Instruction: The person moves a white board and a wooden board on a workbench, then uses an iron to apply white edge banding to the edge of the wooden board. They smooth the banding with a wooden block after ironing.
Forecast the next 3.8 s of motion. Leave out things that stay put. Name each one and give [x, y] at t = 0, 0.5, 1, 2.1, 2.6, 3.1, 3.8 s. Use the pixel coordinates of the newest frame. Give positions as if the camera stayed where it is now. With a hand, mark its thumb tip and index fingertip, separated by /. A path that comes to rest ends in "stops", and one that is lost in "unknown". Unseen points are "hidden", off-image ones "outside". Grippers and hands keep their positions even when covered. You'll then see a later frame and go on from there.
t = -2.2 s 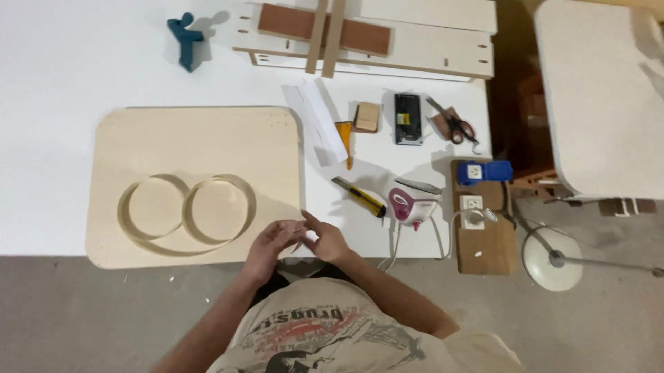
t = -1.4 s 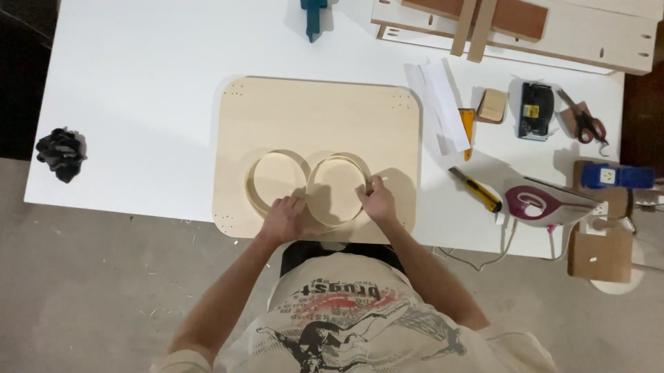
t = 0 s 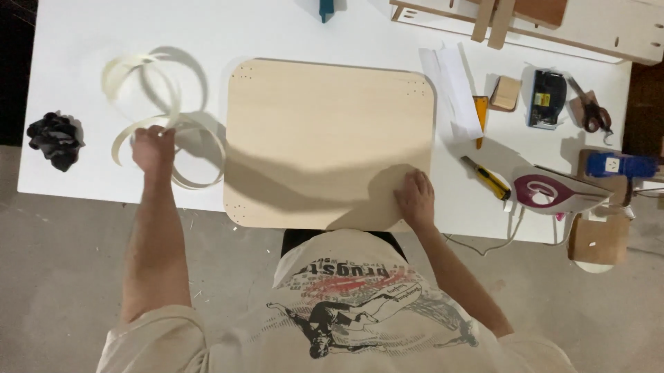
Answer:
coiled white edge banding strip: [148, 116] [132, 117] stops
rounded light wooden board: [329, 145] [329, 145] [329, 145] [329, 145] [329, 145] [329, 145] [311, 38]
slotted wooden stand with red-brown base: [498, 10] [498, 10] [498, 10] [498, 10] [498, 10] outside [617, 191]
left hand: [172, 129]/[164, 132] [148, 120]/[103, 103] [289, 207]/[280, 180] [290, 230]/[280, 231] [340, 222]/[354, 201] [349, 226]/[358, 203] [346, 53]/[342, 41]
right hand: [396, 189]/[407, 176] [259, 233]/[257, 192] [297, 217]/[300, 213] [391, 169]/[398, 185] [498, 54]/[483, 56] [512, 28]/[506, 22] outside

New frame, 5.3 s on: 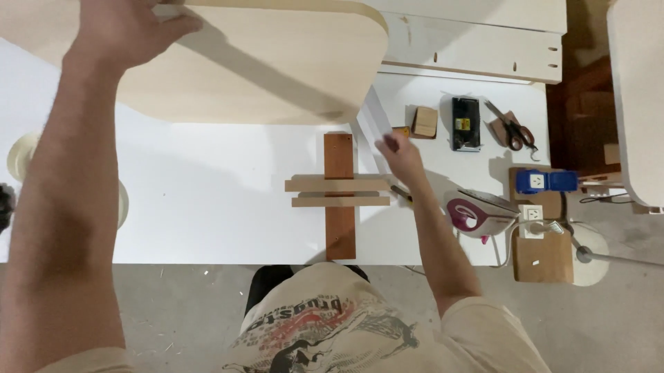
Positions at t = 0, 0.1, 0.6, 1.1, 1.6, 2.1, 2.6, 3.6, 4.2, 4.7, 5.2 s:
rounded light wooden board: [223, 60] [221, 65] [218, 70] [228, 145] [225, 158] [232, 160] [227, 167] [213, 172] [218, 175] [208, 180] [211, 184]
left hand: [199, 18]/[168, 6] [190, 28]/[158, 19] [49, 56]/[53, 55] [5, 144]/[1, 150] [37, 157]/[44, 162] [54, 160]/[56, 145] [48, 168]/[55, 149] [53, 170]/[59, 149] [69, 176]/[69, 183] [66, 175]/[72, 183] [77, 187]/[75, 184]
right hand: [378, 142]/[383, 140] [377, 113]/[389, 95] [360, 83]/[367, 69] [391, 167]/[399, 149] [395, 176]/[402, 159] [397, 174]/[404, 156] [393, 177]/[403, 157] [388, 175]/[398, 158] [397, 179]/[400, 163] [392, 179]/[399, 161] [392, 184]/[401, 162]

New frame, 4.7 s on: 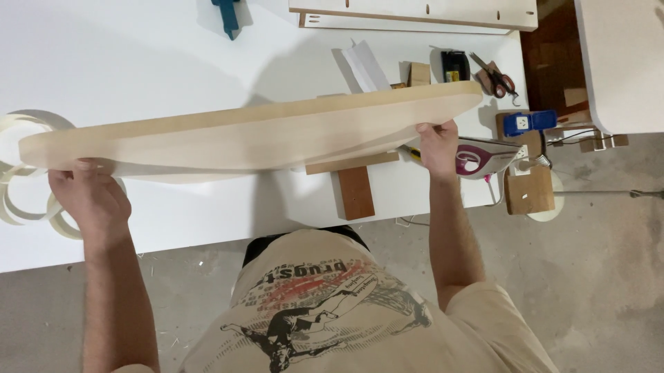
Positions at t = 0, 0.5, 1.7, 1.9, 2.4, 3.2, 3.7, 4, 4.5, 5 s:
rounded light wooden board: [255, 135] [257, 140] [303, 189] [303, 189] [303, 189] [275, 157] [289, 139] stops
folded white paper sheet: [364, 67] [364, 67] [364, 67] [364, 67] [364, 67] [364, 67] [364, 67] [364, 67] [364, 67] [397, 81]
left hand: [90, 147]/[93, 158] [93, 166]/[89, 163] [298, 242]/[275, 205] [291, 248]/[307, 218] [352, 152]/[347, 105] [102, 179]/[70, 156] [293, 228]/[282, 231] [341, 207]/[345, 190] [357, 205]/[334, 208] [351, 202]/[347, 217]
right hand: [419, 123]/[422, 106] [418, 129]/[424, 106] [344, 220]/[280, 207] [315, 289]/[298, 251] [368, 150]/[375, 110] [457, 130]/[482, 104] [329, 195]/[315, 207] [370, 220]/[352, 193] [412, 157]/[415, 168] [417, 108]/[419, 112]

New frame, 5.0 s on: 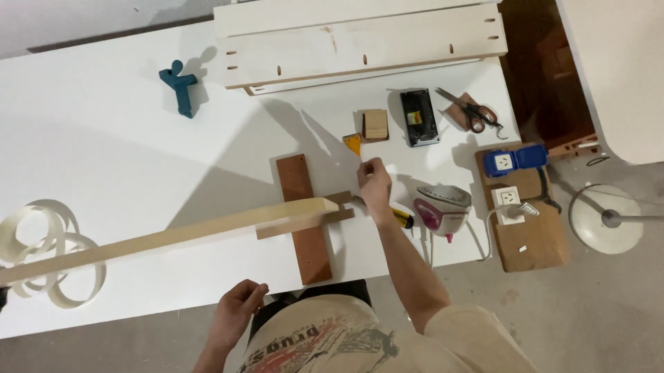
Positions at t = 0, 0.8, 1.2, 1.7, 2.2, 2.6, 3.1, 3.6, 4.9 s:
coiled white edge banding strip: [50, 255] [50, 255] [50, 255] [50, 255] [51, 254] outside outside outside outside
folded white paper sheet: [332, 143] [131, 328] [204, 298] [236, 268] [230, 262] stops
left hand: [265, 286]/[261, 303] [151, 359]/[190, 338] [176, 293]/[181, 286] [207, 275]/[210, 272] [118, 280]/[108, 277] outside outside outside [146, 355]/[128, 359]
right hand: [363, 166]/[366, 170] outside [252, 306]/[245, 306] [255, 285]/[264, 262] [242, 303]/[237, 291] [228, 314]/[232, 301] outside outside outside/[191, 366]

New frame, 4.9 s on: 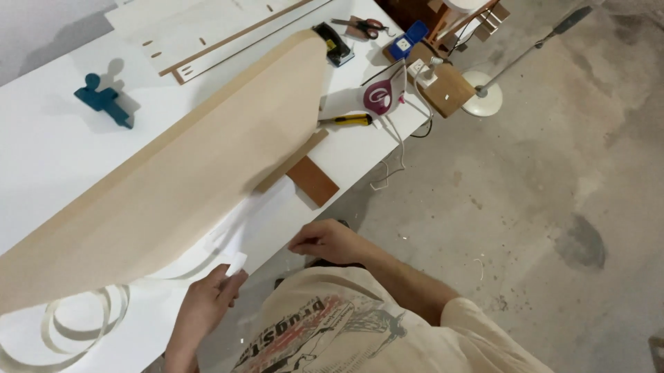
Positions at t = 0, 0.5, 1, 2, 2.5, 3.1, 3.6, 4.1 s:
coiled white edge banding strip: [88, 316] [145, 254] [126, 221] outside outside outside outside outside
teal edge banding cutter: [103, 100] [103, 100] [103, 100] [103, 100] [103, 100] [96, 97] outside outside
left hand: [243, 274]/[228, 291] [275, 234]/[275, 249] [278, 245]/[283, 257] outside outside outside outside outside
right hand: [295, 250]/[289, 249] [362, 159]/[361, 166] [359, 127]/[368, 136] [63, 367]/[68, 355] [51, 155]/[65, 139] [132, 103]/[146, 95] outside/[2, 208] outside

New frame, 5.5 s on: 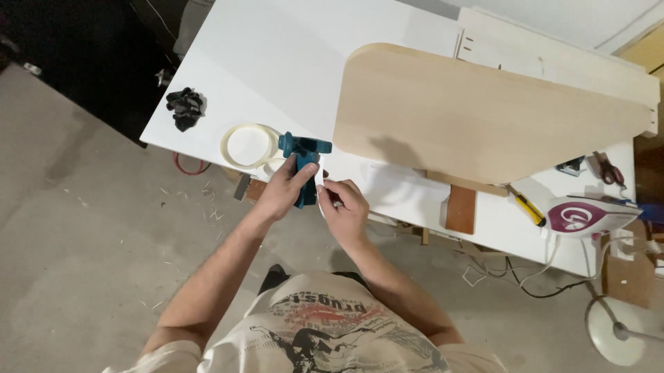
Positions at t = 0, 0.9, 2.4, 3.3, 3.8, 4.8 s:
coiled white edge banding strip: [254, 148] [250, 151] [238, 188] [234, 242] [258, 243] [251, 247]
teal edge banding cutter: [305, 159] [307, 151] [308, 165] [278, 153] [309, 166] [304, 171]
left hand: [318, 160]/[306, 156] [315, 164]/[313, 171] [306, 170]/[300, 179] [280, 156]/[277, 167] [313, 169]/[313, 179] [286, 194]/[300, 174]
right hand: [320, 186]/[324, 185] [309, 183]/[306, 178] [325, 182]/[329, 156] [349, 167]/[347, 151] [329, 173]/[340, 153] [327, 162]/[335, 156]

